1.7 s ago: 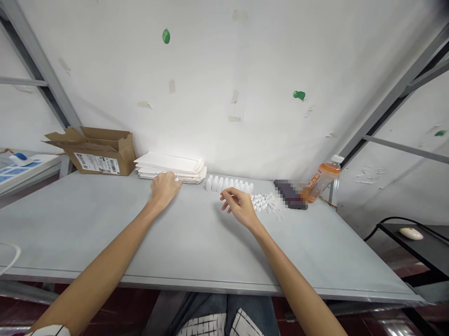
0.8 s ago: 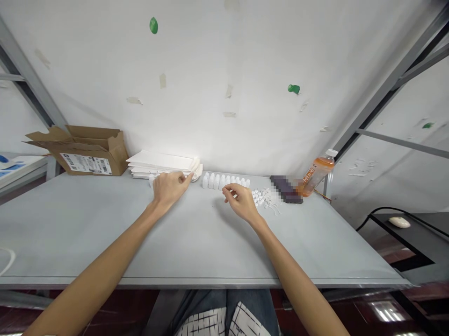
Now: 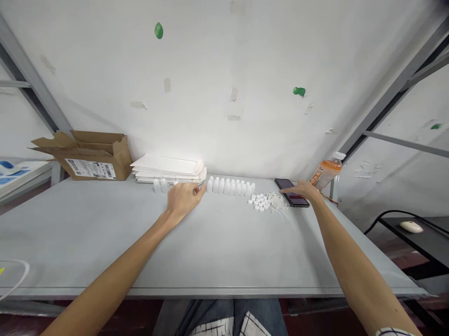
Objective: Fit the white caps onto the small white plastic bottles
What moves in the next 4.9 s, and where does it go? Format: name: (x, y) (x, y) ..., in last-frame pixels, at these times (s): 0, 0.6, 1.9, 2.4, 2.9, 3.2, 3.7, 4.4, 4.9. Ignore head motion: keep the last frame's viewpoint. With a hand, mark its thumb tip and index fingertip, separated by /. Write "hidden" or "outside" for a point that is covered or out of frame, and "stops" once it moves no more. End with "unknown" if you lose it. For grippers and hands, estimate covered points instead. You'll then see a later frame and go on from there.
small white plastic bottle: (210, 185) (210, 185) (206, 187) (206, 192) (205, 193) (205, 192) (207, 194) (217, 203) (219, 204)
thin white cap tether with tip cover: hidden hidden hidden hidden hidden hidden (272, 209) (229, 195) (225, 200)
left hand: (205, 185)/(198, 197) (206, 189)/(199, 199) (210, 185)/(205, 186) (213, 192)/(208, 192) (212, 193)/(208, 195) (211, 193)/(208, 194) (212, 194)/(209, 195) (225, 204)/(223, 204) (227, 205)/(219, 210)

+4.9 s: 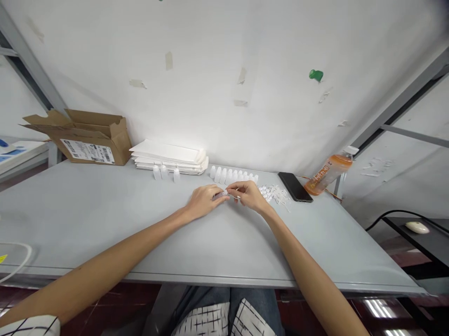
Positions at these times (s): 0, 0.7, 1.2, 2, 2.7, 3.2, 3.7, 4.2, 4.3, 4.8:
left hand: (229, 196)/(221, 201) (224, 196)/(224, 192) (222, 195)/(227, 190) (224, 196)/(228, 189) (221, 196)/(224, 181) (221, 192)/(231, 182) (224, 184)/(223, 190) (226, 189)/(227, 189) (226, 191)/(227, 190) (226, 189)/(226, 195)

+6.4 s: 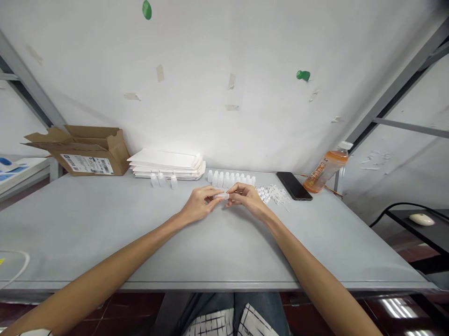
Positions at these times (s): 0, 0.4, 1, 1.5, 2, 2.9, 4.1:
left hand: (224, 198)/(227, 195) (224, 190)/(219, 203) (226, 196)/(223, 204) (225, 198)/(227, 195) (223, 195)/(225, 189) (222, 198)/(227, 193) (218, 197)/(227, 196)

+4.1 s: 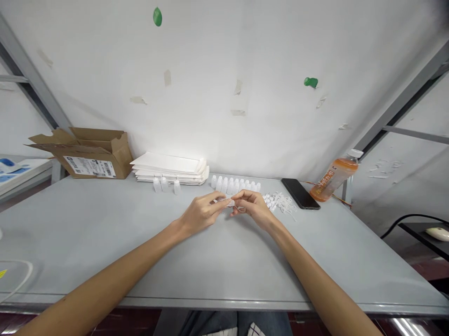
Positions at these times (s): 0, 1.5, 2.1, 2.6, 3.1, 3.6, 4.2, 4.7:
small white plastic bottle: (226, 203) (224, 201) (216, 193) (217, 198) (219, 204) (222, 204) stops
white needle-tip cap: hidden hidden hidden (256, 202) (232, 204) stops
left hand: (222, 205)/(232, 203) (225, 203)/(226, 197) (219, 192)/(222, 193) (221, 194)/(220, 200) (223, 198)/(223, 205) (225, 200)/(226, 209) (225, 205)/(227, 209) (227, 203)/(226, 211)
right hand: (235, 202)/(234, 201) (239, 189)/(233, 196) (265, 192)/(264, 194) (259, 199)/(257, 202) (237, 198)/(237, 203) (232, 202)/(230, 205) (232, 206)/(229, 203) (232, 207)/(230, 204)

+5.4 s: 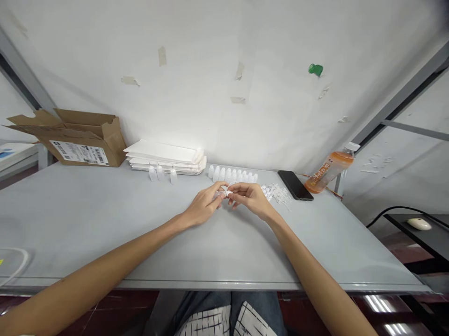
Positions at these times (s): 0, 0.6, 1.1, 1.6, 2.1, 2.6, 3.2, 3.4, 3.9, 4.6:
left hand: (225, 194)/(230, 188) (224, 197)/(230, 183) (225, 196)/(231, 183) (226, 197)/(231, 185) (227, 198)/(232, 185) (228, 193)/(230, 192) (230, 193)/(224, 203) (229, 195)/(226, 200) (230, 196)/(228, 203) (231, 196)/(226, 205)
right hand: (228, 196)/(227, 194) (227, 187)/(234, 204) (227, 191)/(230, 206) (228, 192)/(233, 206) (228, 194)/(232, 205) (231, 190)/(233, 196) (231, 188)/(237, 201) (230, 187)/(240, 204) (230, 187)/(242, 202) (229, 188)/(236, 201)

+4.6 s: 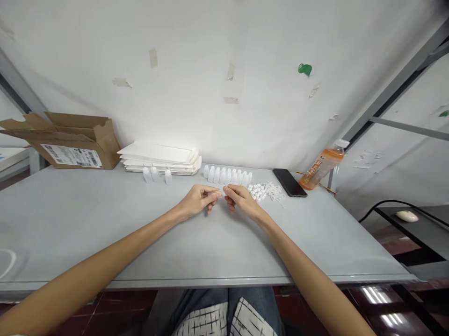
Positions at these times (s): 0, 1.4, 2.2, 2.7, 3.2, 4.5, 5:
small white plastic bottle: (216, 194) (216, 188) (211, 185) (212, 185) (212, 185) (216, 188) (215, 189)
white needle-tip cap: (223, 193) (223, 188) (220, 183) (221, 184) (221, 183) (223, 187) (223, 188)
left hand: (224, 195)/(220, 204) (220, 191)/(219, 188) (218, 186)/(218, 184) (218, 187)/(218, 185) (217, 186)/(217, 184) (221, 190)/(223, 187) (222, 189)/(223, 189)
right hand: (223, 187)/(230, 200) (233, 180)/(230, 183) (235, 181)/(233, 181) (233, 181)/(232, 182) (232, 181)/(234, 182) (231, 182)/(229, 185) (231, 181)/(230, 185)

